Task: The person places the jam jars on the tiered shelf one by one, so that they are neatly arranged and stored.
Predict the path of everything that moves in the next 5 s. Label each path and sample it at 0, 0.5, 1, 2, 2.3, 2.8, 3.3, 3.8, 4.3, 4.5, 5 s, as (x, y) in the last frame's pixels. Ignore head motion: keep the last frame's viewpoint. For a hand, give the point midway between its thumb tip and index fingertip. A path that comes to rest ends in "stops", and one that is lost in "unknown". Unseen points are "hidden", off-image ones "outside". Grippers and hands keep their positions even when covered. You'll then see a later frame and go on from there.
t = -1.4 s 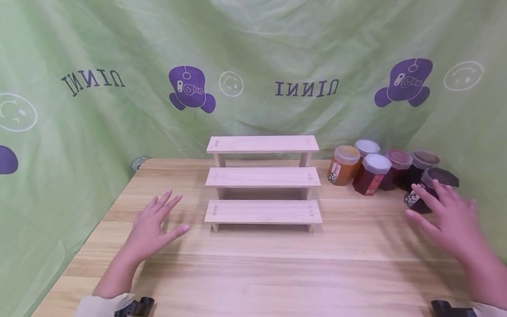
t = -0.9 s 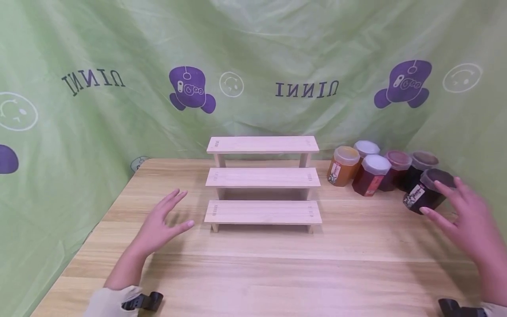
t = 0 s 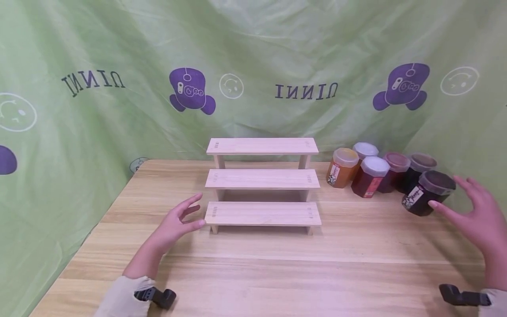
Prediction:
dark purple jam jar with black-and-white label: (428, 193) (428, 193) (428, 193) (428, 194) (426, 196) (420, 195) (414, 193) (408, 190) (399, 189) (396, 189) (385, 187)
right hand: (449, 190) (444, 187) (445, 184) (439, 184) (435, 185) (430, 184) (424, 180) (419, 178) (409, 175) (405, 175) (395, 173)

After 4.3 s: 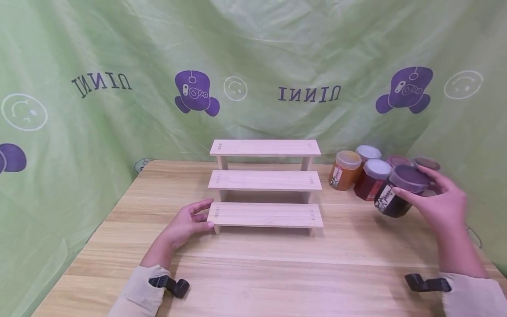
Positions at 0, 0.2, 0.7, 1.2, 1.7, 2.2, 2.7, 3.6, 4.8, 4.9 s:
dark purple jam jar with black-and-white label: (401, 191) (398, 191) (387, 189) (376, 186) (365, 182) (351, 178) (335, 174) (309, 168) (266, 148) (263, 145)
right hand: (411, 178) (408, 177) (397, 175) (385, 170) (372, 167) (356, 162) (339, 159) (311, 153) (265, 131) (261, 129)

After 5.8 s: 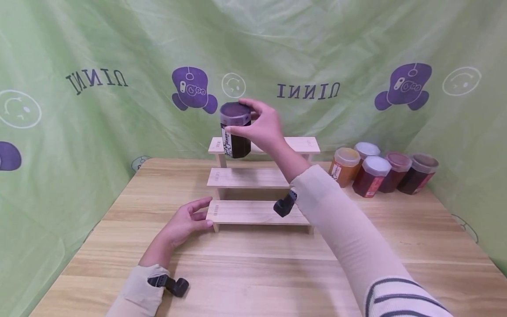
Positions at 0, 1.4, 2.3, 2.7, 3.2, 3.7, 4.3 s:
right hand: (232, 113) (232, 111) (243, 127) (254, 134) (265, 148) (282, 159) (305, 166)

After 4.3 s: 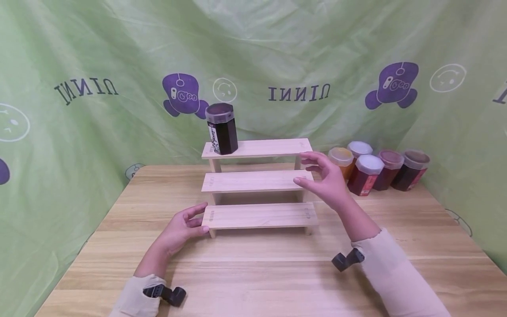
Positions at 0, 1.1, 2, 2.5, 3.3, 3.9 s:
right hand: (299, 168) (332, 173) (359, 173) (372, 170) stops

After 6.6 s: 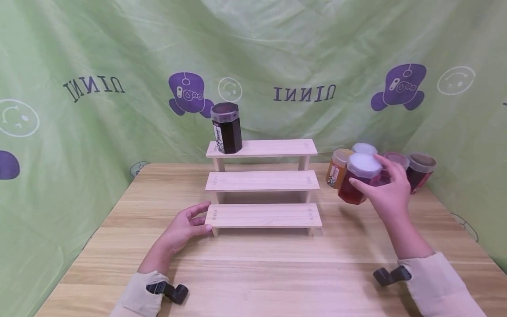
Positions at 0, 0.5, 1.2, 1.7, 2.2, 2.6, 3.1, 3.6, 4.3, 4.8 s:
red jam jar with white lid: (359, 178) (351, 169) (337, 162) (323, 155) (313, 145) (309, 141) (303, 135) (300, 129) stops
right hand: (365, 167) (357, 158) (342, 150) (328, 141) (316, 129) (312, 125) (308, 119) (307, 114) (308, 112) (315, 121)

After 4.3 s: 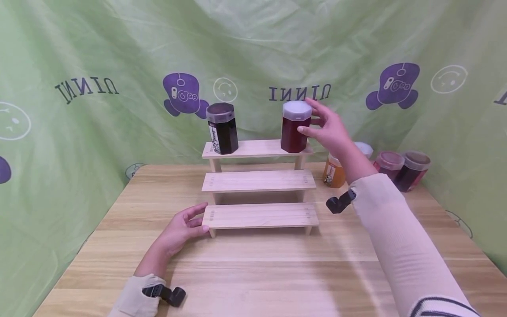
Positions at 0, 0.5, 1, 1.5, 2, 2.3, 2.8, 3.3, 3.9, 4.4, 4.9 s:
right hand: (303, 112) (310, 120) (313, 132) (319, 140) (328, 148) (334, 149) (341, 154) (347, 156) (349, 161) (351, 160) (344, 159)

